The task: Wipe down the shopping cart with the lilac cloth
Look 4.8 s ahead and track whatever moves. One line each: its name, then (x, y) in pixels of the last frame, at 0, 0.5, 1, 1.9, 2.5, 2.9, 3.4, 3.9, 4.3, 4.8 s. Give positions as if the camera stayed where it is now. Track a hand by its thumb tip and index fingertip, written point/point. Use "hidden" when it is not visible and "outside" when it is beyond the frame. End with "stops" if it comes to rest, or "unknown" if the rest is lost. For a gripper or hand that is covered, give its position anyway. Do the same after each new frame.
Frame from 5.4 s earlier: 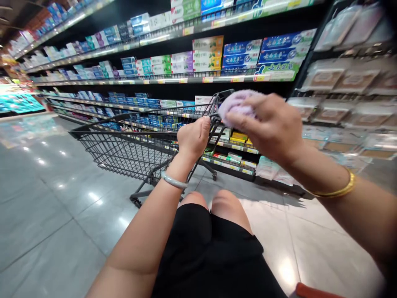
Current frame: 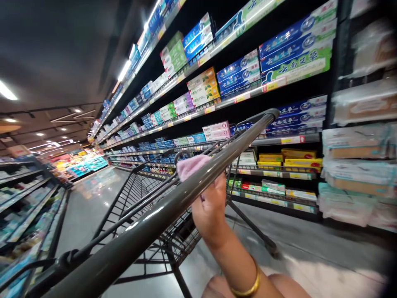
lilac cloth: hidden hidden (190, 190) (184, 192) (223, 176) (240, 169) (188, 189) (192, 183) (211, 151) (179, 175)
black wire shopping cart: hidden hidden (150, 230) (153, 215) (163, 206) (167, 204) (161, 213) (160, 213) (148, 213) (122, 238)

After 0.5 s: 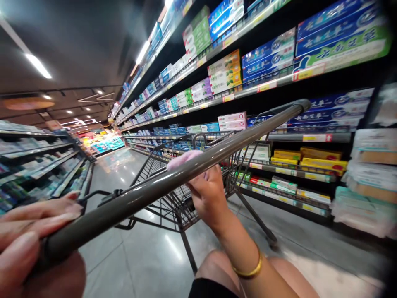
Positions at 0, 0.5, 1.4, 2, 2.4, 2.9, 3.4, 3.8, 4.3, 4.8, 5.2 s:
lilac cloth: hidden (208, 170) (201, 171) (239, 163) (263, 153) (216, 161) (220, 157) (244, 128) (207, 150) (244, 135) (228, 150)
black wire shopping cart: hidden (184, 189) (182, 182) (188, 177) (191, 176) (188, 180) (188, 180) (179, 178) (158, 194) (149, 210) (143, 214)

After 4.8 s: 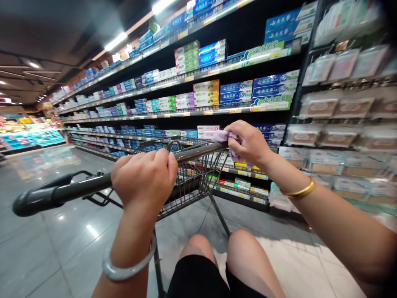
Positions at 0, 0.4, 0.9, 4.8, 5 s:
lilac cloth: (227, 140) (223, 145) (239, 161) (181, 207) (178, 210)
black wire shopping cart: (174, 178) (166, 183) (153, 180) (183, 173) (165, 175)
left hand: (169, 157)/(164, 169) (136, 168)/(132, 179) (222, 149)/(220, 137) (199, 174)/(198, 157) (194, 165)/(187, 148)
right hand: (233, 137)/(226, 131) (223, 163)/(218, 160) (218, 169)/(211, 169) (177, 204)/(174, 199) (179, 204)/(175, 199)

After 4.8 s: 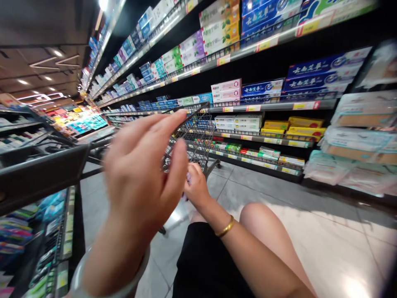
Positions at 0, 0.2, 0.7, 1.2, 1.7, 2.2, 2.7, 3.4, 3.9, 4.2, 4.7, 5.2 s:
lilac cloth: (187, 180) (185, 183) (185, 176) (183, 186) (171, 189) (166, 185) (156, 188) (188, 161) (205, 151) (176, 159) (177, 157) (188, 151)
black wire shopping cart: (158, 145) (154, 148) (164, 151) (163, 148) (162, 148) (159, 151) (166, 154) (172, 158) (177, 154) (183, 151) (193, 149) (201, 147)
left hand: (186, 146)/(185, 118) (193, 133)/(182, 110) (179, 133)/(171, 133) (168, 134)/(162, 134) (154, 140)/(151, 136) (143, 148)/(141, 143) (139, 154)/(138, 147) (136, 161)/(137, 153) (143, 157)/(147, 150) (147, 153)/(151, 147) (153, 147)/(156, 146) (160, 141)/(161, 146)
right hand: (183, 178)/(178, 172) (187, 177)/(182, 172) (188, 179)/(184, 171) (186, 183)/(182, 177) (176, 187)/(170, 178) (173, 188)/(164, 183) (166, 192)/(155, 190) (195, 166)/(189, 161) (210, 154)/(208, 148) (185, 168)/(176, 165) (190, 165)/(179, 163) (198, 159)/(188, 159)

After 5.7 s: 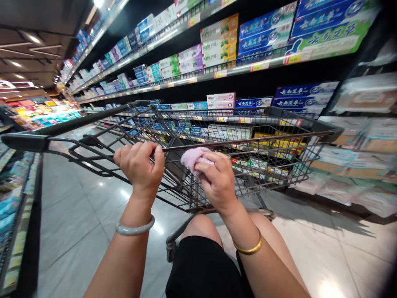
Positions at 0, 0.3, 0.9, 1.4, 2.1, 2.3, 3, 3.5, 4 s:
lilac cloth: (196, 159) (227, 148) (243, 144) (265, 144) (261, 147) (266, 149) (254, 142) (269, 146) (272, 150)
left hand: (160, 147)/(159, 153) (156, 146)/(155, 158) (223, 143)/(220, 142) stops
right hand: (209, 166)/(201, 165) (232, 159)/(224, 154) (249, 153)/(243, 149) (270, 151)/(265, 144) (266, 155)/(261, 147) (274, 154)/(271, 144) (255, 152)/(258, 139) (267, 152)/(275, 136) (274, 154)/(277, 144)

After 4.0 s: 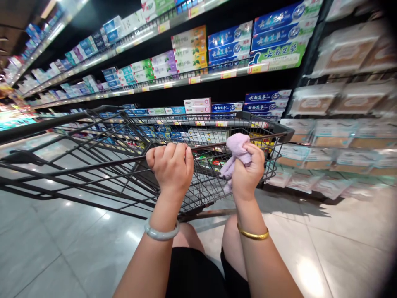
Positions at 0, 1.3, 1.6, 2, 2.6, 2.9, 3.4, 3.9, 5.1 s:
lilac cloth: (236, 154) (219, 156) (211, 158) (204, 162) (240, 154) (230, 156) (240, 156) (251, 153) (230, 152)
black wire shopping cart: (174, 160) (170, 159) (170, 160) (172, 161) (164, 168) (165, 165) (163, 165) (162, 164) (170, 158)
left hand: (189, 150)/(186, 152) (184, 150)/(182, 152) (180, 151)/(177, 153) (175, 154)/(172, 157) (205, 151)/(207, 145) (214, 156)/(208, 153) (209, 156)/(207, 154) (202, 156)/(201, 155) (218, 151)/(218, 150)
right hand: (239, 157)/(239, 148) (225, 164)/(220, 156) (221, 166)/(213, 159) (216, 166)/(209, 162) (244, 160)/(243, 150) (237, 161)/(233, 153) (249, 162)/(246, 152) (257, 161)/(258, 150) (234, 158)/(230, 155)

